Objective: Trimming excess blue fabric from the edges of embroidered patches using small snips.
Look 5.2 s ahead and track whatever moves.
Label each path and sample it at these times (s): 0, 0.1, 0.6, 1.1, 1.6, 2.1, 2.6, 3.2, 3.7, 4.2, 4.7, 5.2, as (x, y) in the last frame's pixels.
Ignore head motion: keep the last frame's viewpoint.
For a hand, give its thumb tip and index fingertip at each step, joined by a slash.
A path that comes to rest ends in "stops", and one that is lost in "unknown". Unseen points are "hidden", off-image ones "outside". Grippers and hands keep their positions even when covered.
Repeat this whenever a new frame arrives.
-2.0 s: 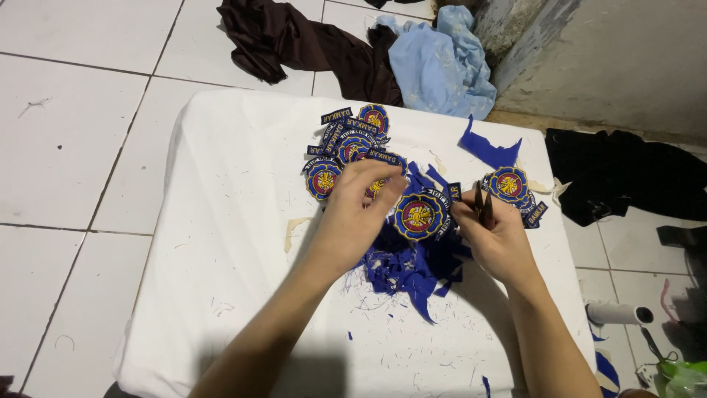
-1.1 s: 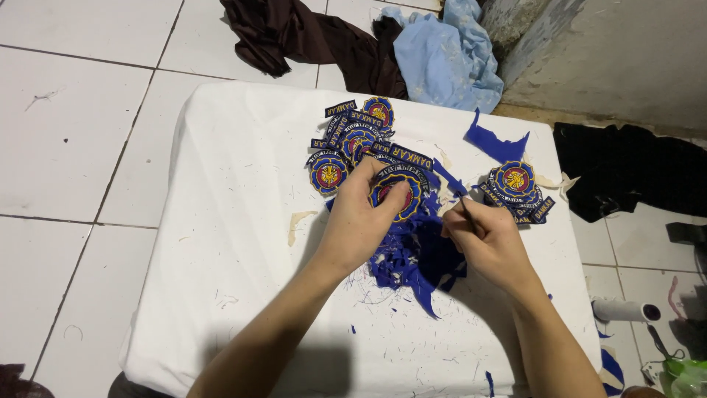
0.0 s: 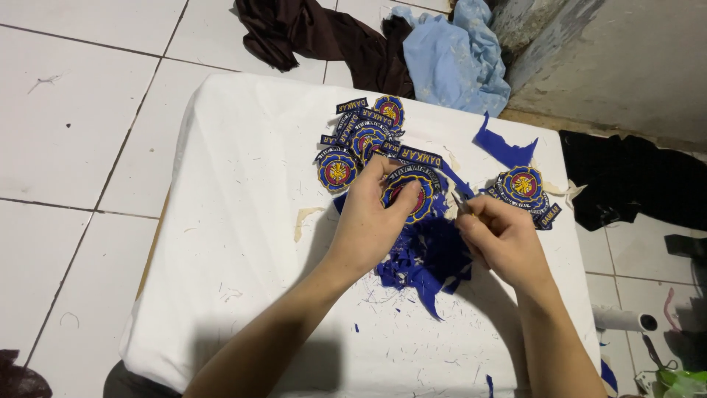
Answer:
embroidered DAMKAR patch: (410, 188) (411, 190) (423, 201) (427, 209) (415, 194) (418, 198) (421, 201) (420, 200) (419, 201) (422, 203) (426, 204) (428, 205)
small thread snips: (464, 208) (479, 213) (454, 214) (471, 223) (461, 215) (456, 215) (452, 213) (457, 210) (458, 210) (460, 206) (456, 208) (454, 213)
left hand: (414, 180)/(409, 178) (415, 183)/(411, 182) (424, 196)/(420, 192) (430, 207)/(427, 201) (417, 184)/(410, 181) (421, 191)/(417, 186) (429, 191)/(417, 193) (420, 188)/(411, 198) (416, 185)/(407, 196) (419, 190)/(411, 198) (425, 192)/(417, 193) (434, 192)/(416, 198)
right hand: (459, 219)/(460, 228) (451, 230)/(467, 213) (442, 225)/(451, 208) (452, 222)/(455, 220) (444, 222)/(452, 215) (445, 219)/(453, 222) (438, 223)/(452, 217) (440, 222)/(451, 213) (441, 223)/(453, 211) (445, 219)/(456, 208) (456, 217)/(455, 217) (446, 227)/(457, 208)

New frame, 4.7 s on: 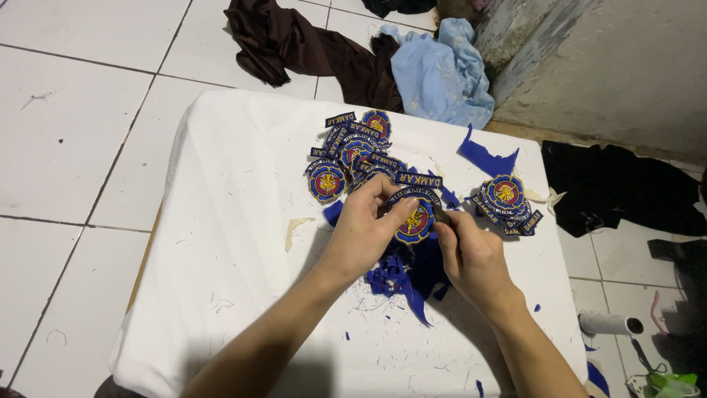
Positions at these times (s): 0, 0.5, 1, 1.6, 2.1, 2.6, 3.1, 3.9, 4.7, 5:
embroidered DAMKAR patch: (412, 213) (413, 214) (410, 218) (403, 225) (403, 226) (403, 229) (407, 227) (432, 222) (407, 217) (406, 220)
small thread snips: (442, 217) (440, 221) (485, 208) (459, 218) (446, 234) (452, 239) (468, 209) (486, 218) (474, 227) (441, 227)
left hand: (411, 201)/(404, 203) (419, 201)/(402, 207) (417, 205)/(414, 205) (416, 209)/(423, 209) (413, 215)/(424, 217) (415, 215)/(425, 218) (419, 215)/(425, 215) (416, 219)/(417, 222) (407, 197)/(418, 187) (413, 206)/(424, 202)
right hand: (442, 225)/(441, 225) (433, 235)/(443, 217) (469, 214)/(453, 216) (454, 225)/(442, 230) (446, 243)/(450, 263) (455, 251)/(454, 271) (448, 224)/(442, 219) (458, 223)/(457, 221) (453, 223)/(462, 217) (428, 238)/(436, 237)

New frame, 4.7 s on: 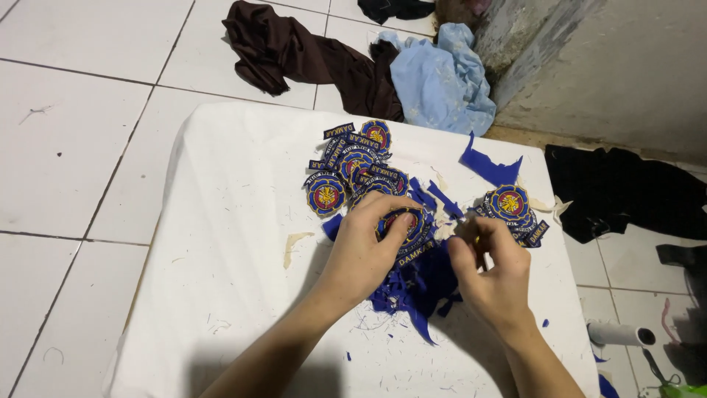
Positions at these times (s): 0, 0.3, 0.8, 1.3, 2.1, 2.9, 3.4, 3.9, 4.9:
embroidered DAMKAR patch: (408, 232) (406, 235) (406, 241) (405, 242) (416, 247) (407, 247) (402, 254) (399, 254) (410, 258)
small thread snips: (477, 240) (443, 240) (440, 244) (439, 245) (454, 242) (445, 244) (439, 256) (436, 256) (443, 251)
left hand: (406, 212)/(418, 201) (413, 221)/(424, 216) (418, 225)/(427, 223) (420, 230)/(424, 226) (426, 228)/(429, 224) (424, 231)/(431, 227) (414, 246)/(425, 241) (415, 247)/(422, 243) (420, 239)/(428, 231)
right hand: (455, 237)/(464, 230) (429, 252)/(438, 250) (432, 256)/(440, 262) (432, 255)/(443, 265) (449, 248)/(454, 267) (440, 258)/(443, 265) (438, 267)/(438, 277) (437, 268)/(442, 284) (442, 259)/(440, 276)

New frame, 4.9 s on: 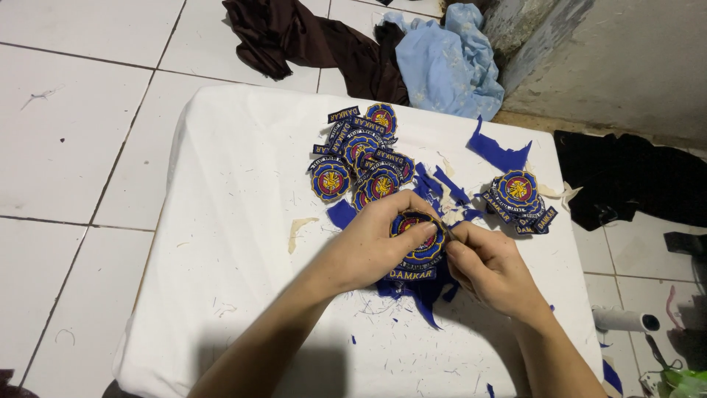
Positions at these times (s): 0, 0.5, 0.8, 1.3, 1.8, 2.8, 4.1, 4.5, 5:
embroidered DAMKAR patch: (416, 243) (414, 244) (414, 244) (414, 243) (412, 243) (416, 250) (417, 230) (415, 219) (412, 226)
small thread snips: (450, 237) (449, 238) (448, 237) (450, 233) (446, 235) (449, 235) (474, 230) (466, 235) (450, 231)
right hand: (449, 245)/(447, 262) (447, 250)/(448, 262) (442, 249)/(444, 262) (447, 243)/(448, 257) (445, 245)/(449, 263) (448, 247)/(447, 265) (444, 230)/(445, 224) (442, 237)/(444, 231) (433, 248)/(447, 249)

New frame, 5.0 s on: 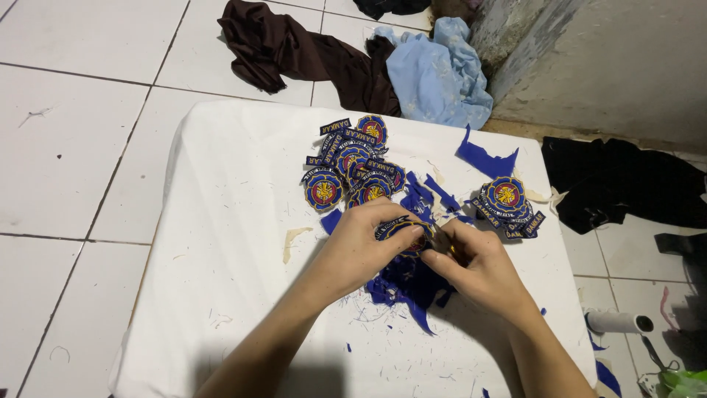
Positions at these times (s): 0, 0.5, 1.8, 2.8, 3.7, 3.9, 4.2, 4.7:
embroidered DAMKAR patch: (403, 234) (405, 237) (424, 230) (457, 210) (400, 221) (395, 228) (405, 242) (407, 259)
small thread snips: (441, 239) (441, 242) (472, 232) (508, 209) (455, 229) (457, 228) (448, 241) (446, 237)
left hand: (416, 228)/(425, 220) (421, 230)/(429, 218) (413, 228)/(414, 214) (412, 236)/(411, 236) (400, 206)/(403, 195) (400, 210)/(410, 197) (415, 225)/(429, 212) (426, 235)/(436, 230)
right hand: (425, 255)/(439, 256) (430, 251)/(441, 266) (448, 232)/(448, 232) (487, 206)/(480, 208) (439, 238)/(435, 231) (449, 236)/(442, 233) (435, 248)/(433, 251) (437, 246)/(433, 255)

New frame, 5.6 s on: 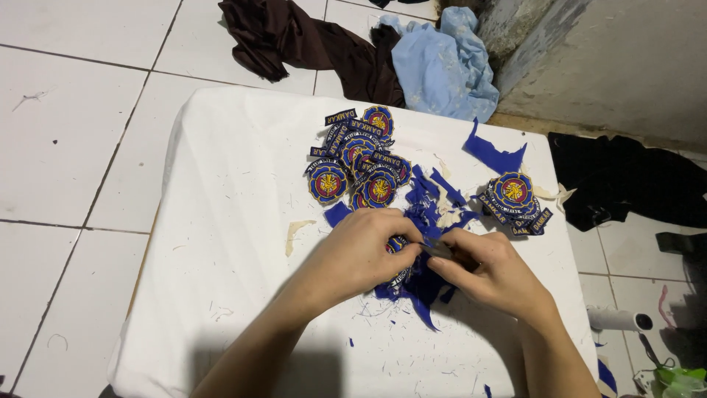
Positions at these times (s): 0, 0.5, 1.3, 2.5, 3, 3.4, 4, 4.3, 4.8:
embroidered DAMKAR patch: (399, 261) (398, 263) (411, 265) (415, 217) (415, 225) (416, 215) (418, 220) stops
small thread snips: (437, 251) (437, 253) (453, 232) (466, 227) (460, 236) (451, 234) stops
left hand: (417, 244)/(424, 244) (418, 248)/(422, 249) (418, 220)/(422, 226) (413, 209)/(412, 195) (427, 205)/(430, 220) (420, 201)/(428, 209) (425, 206)/(435, 212) (433, 217)/(433, 215) (441, 213)/(436, 214)
right hand: (434, 258)/(440, 258) (433, 263)/(440, 267) (434, 246)/(433, 240) (444, 234)/(438, 219) (442, 238)/(437, 232) (439, 247)/(442, 260) (438, 247)/(443, 263) (439, 245)/(442, 261) (445, 242)/(442, 262)

